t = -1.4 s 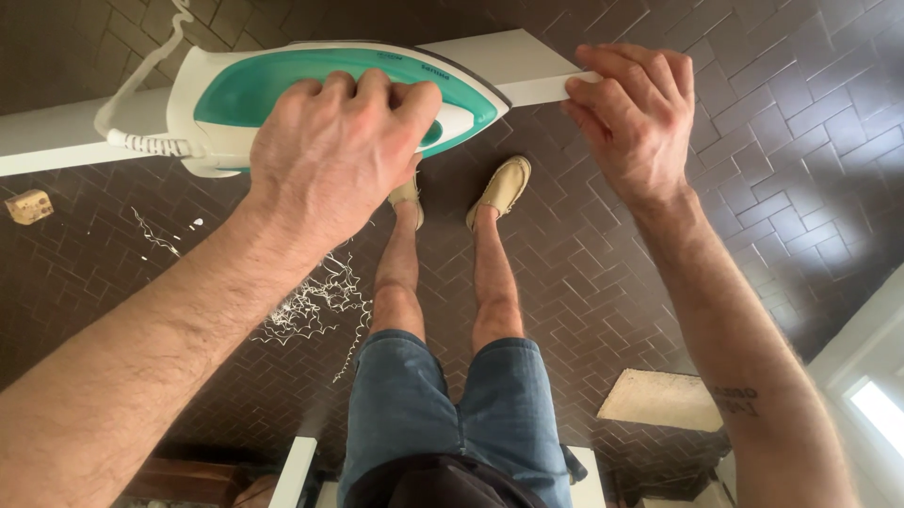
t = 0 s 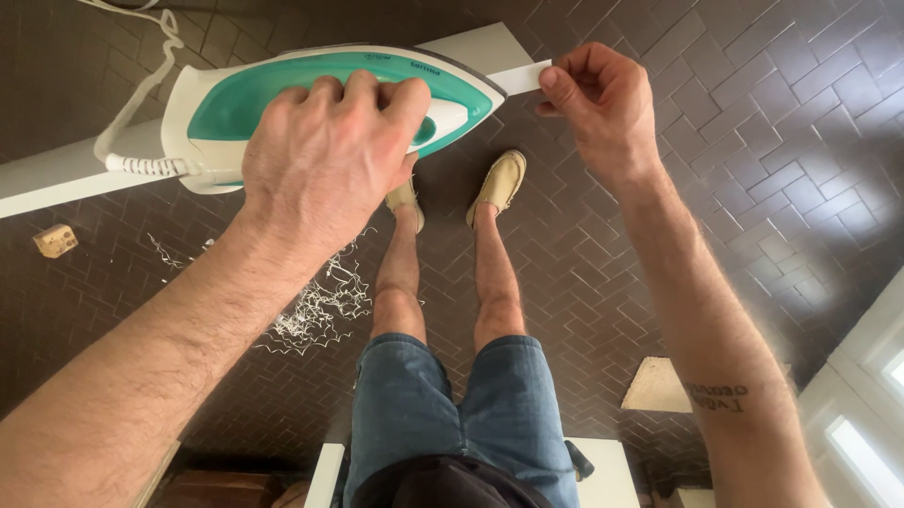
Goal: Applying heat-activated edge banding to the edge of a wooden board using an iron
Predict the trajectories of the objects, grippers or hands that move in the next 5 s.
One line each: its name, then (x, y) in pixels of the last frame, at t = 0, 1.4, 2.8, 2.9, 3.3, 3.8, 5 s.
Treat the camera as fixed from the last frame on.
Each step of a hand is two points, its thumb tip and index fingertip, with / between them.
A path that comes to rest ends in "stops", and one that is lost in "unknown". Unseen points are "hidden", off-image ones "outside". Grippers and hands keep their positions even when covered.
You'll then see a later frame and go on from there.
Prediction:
teal and white clothes iron: (328, 116) (408, 103) (405, 75) (405, 72) (400, 65) (398, 67) (400, 74)
long white board: (127, 158) (167, 155) (179, 158) (177, 155) (169, 152) stops
left hand: (388, 139)/(379, 109) (461, 79)/(466, 94) (451, 56)/(462, 63) (449, 55)/(465, 59) (448, 63)/(459, 46) (453, 72)/(462, 46) (453, 69)/(459, 48)
right hand: (539, 72)/(547, 82) (532, 94)/(520, 68) (504, 58)/(512, 45) (503, 54)/(512, 42) (502, 54)/(509, 33) (501, 55)/(509, 35) (497, 55)/(507, 41)

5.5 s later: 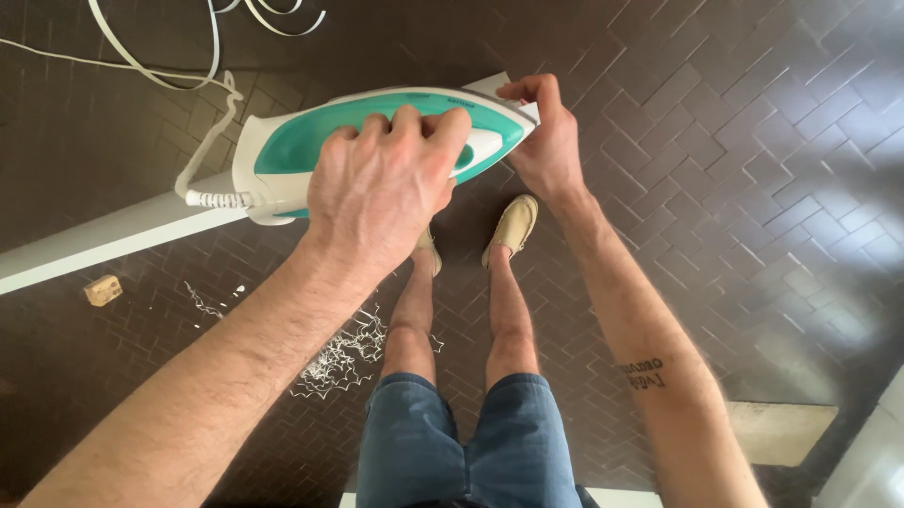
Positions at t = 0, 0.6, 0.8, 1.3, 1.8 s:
teal and white clothes iron: (379, 152) (295, 178) (202, 188) outside outside
long white board: (191, 220) (130, 234) (64, 249) (50, 230) outside
left hand: (415, 139)/(425, 134) (342, 163)/(344, 160) (281, 206)/(247, 164) unknown
right hand: (488, 126)/(512, 97) (499, 112)/(499, 96) (475, 122)/(458, 115) (209, 198)/(173, 194) (43, 224)/(26, 227)

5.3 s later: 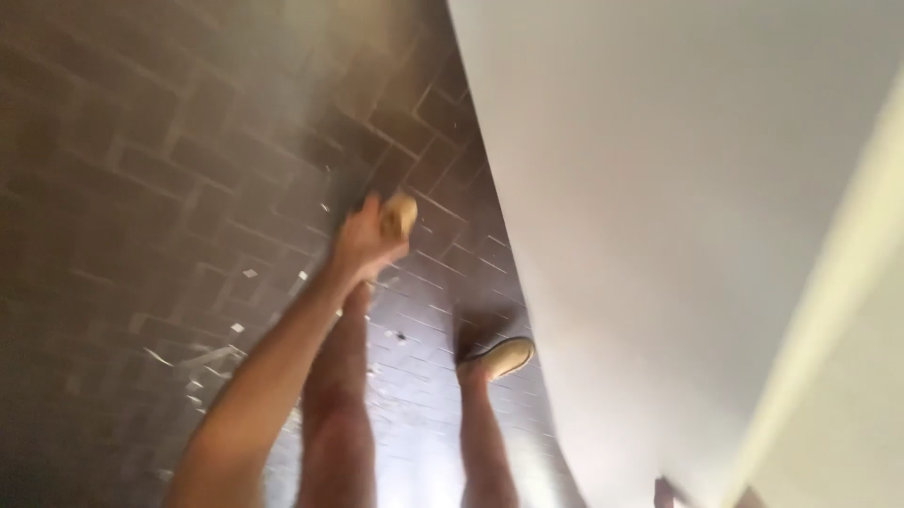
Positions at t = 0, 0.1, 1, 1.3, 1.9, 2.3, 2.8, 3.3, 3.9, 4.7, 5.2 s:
small wooden block: (397, 217) (395, 259) (833, 429) outside hidden hidden outside outside outside outside outside
long white board: (664, 240) (623, 254) (718, 375) (665, 265) (591, 227) (600, 279) (732, 429) outside outside outside outside
left hand: (394, 231)/(384, 215) (390, 264)/(380, 244) outside unknown
right hand: (651, 466)/(683, 469) (658, 475)/(689, 481) outside/(734, 471) (719, 497)/(722, 454) (718, 458)/(732, 429) (671, 488)/(697, 450) (681, 499)/(737, 497) outside outside outside outside

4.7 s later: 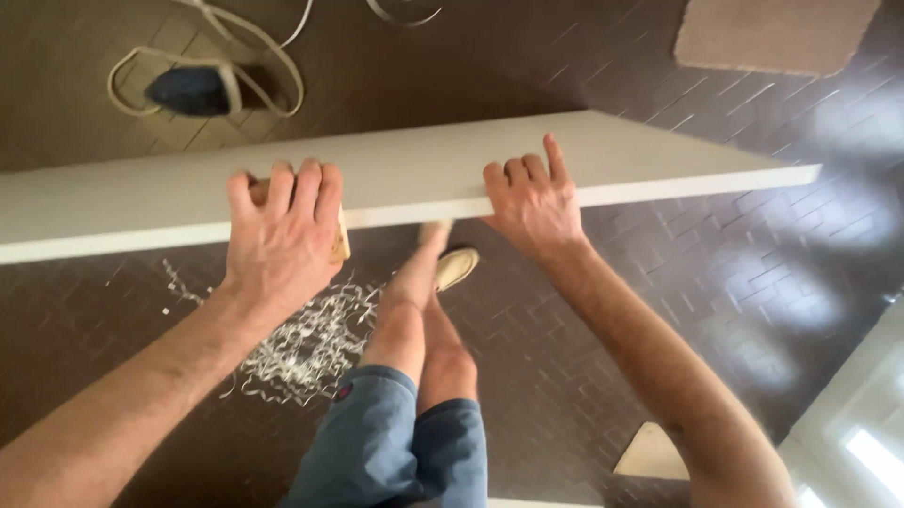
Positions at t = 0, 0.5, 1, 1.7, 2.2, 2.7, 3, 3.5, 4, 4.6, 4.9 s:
small wooden block: (308, 216) (597, 179) (655, 168) (651, 130) (633, 116) (666, 96) (719, 88) outside outside (903, 78) (895, 86)
long white board: (240, 190) (482, 167) (472, 159) (441, 143) (443, 127) (524, 98) (581, 88) (700, 86) (653, 106) (660, 106) (680, 109)
left hand: (323, 245)/(329, 171) (600, 208)/(632, 134) (646, 195)/(691, 112) (640, 157)/(695, 68) (625, 157)/(672, 54) (651, 137)/(706, 22) (701, 134)/(763, 15) (878, 89)/outside (895, 126)/outside (863, 132)/outside (851, 140)/outside
right hand: (463, 202)/(503, 184) (724, 170)/(749, 145) (728, 164)/(767, 153) (736, 144)/(791, 106) (814, 109)/(835, 71) (818, 98)/(806, 62) (822, 92)/(810, 61) (843, 71)/(831, 72) (807, 113)/(794, 110) (812, 104)/(800, 104) (816, 104)/(803, 94)

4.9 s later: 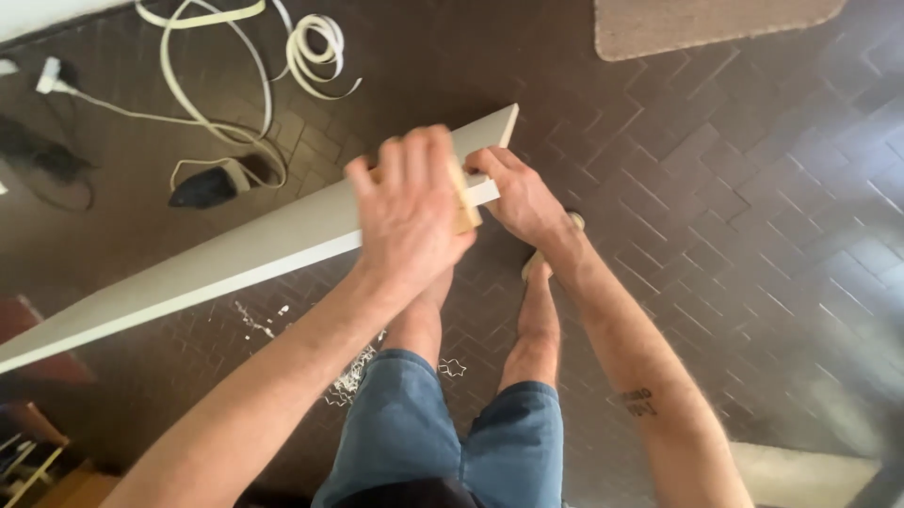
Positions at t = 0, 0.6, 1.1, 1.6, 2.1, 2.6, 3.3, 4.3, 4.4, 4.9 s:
small wooden block: (438, 192) (455, 187) (456, 193) (403, 212) (413, 182) (341, 218) (188, 293) outside outside outside
long white board: (240, 254) (229, 253) (221, 250) (226, 245) (178, 255) (152, 261) (132, 307) (50, 337) (36, 342) (17, 356)
left hand: (452, 231)/(441, 133) (473, 221)/(461, 127) (475, 222)/(469, 135) (423, 243)/(408, 158) (434, 198)/(423, 131) (362, 237)/(346, 173) (212, 301)/(174, 265) outside outside outside
right hand: (467, 183)/(469, 171) (461, 186)/(468, 176) (454, 187)/(459, 177) (464, 185)/(458, 172) (457, 189)/(457, 146) (431, 172)/(424, 179) (335, 236)/(323, 237) (105, 326)/(96, 320) (94, 336)/(84, 323) (24, 366)/(3, 352)

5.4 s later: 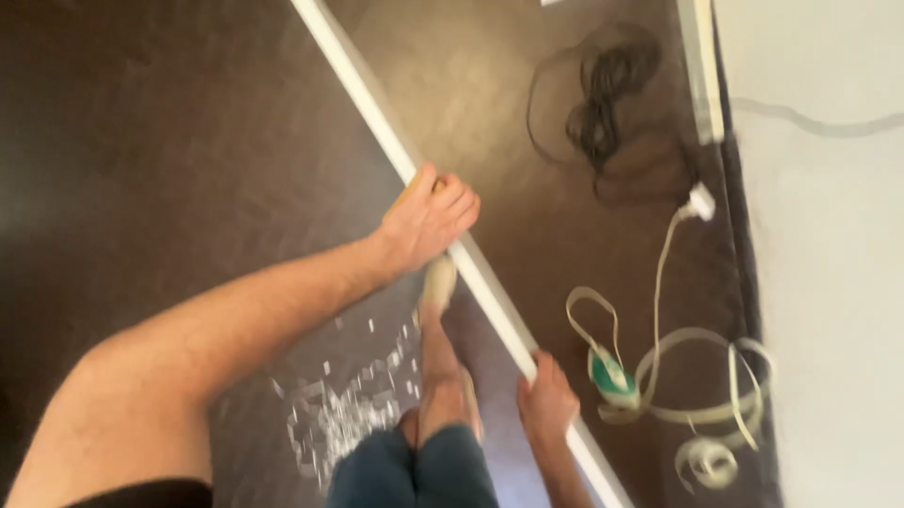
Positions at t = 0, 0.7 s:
small wooden block: (424, 195) outside
long white board: (487, 289) (404, 117)
left hand: (457, 210)/(470, 194) outside
right hand: (524, 381)/(535, 355) (424, 176)/(433, 156)

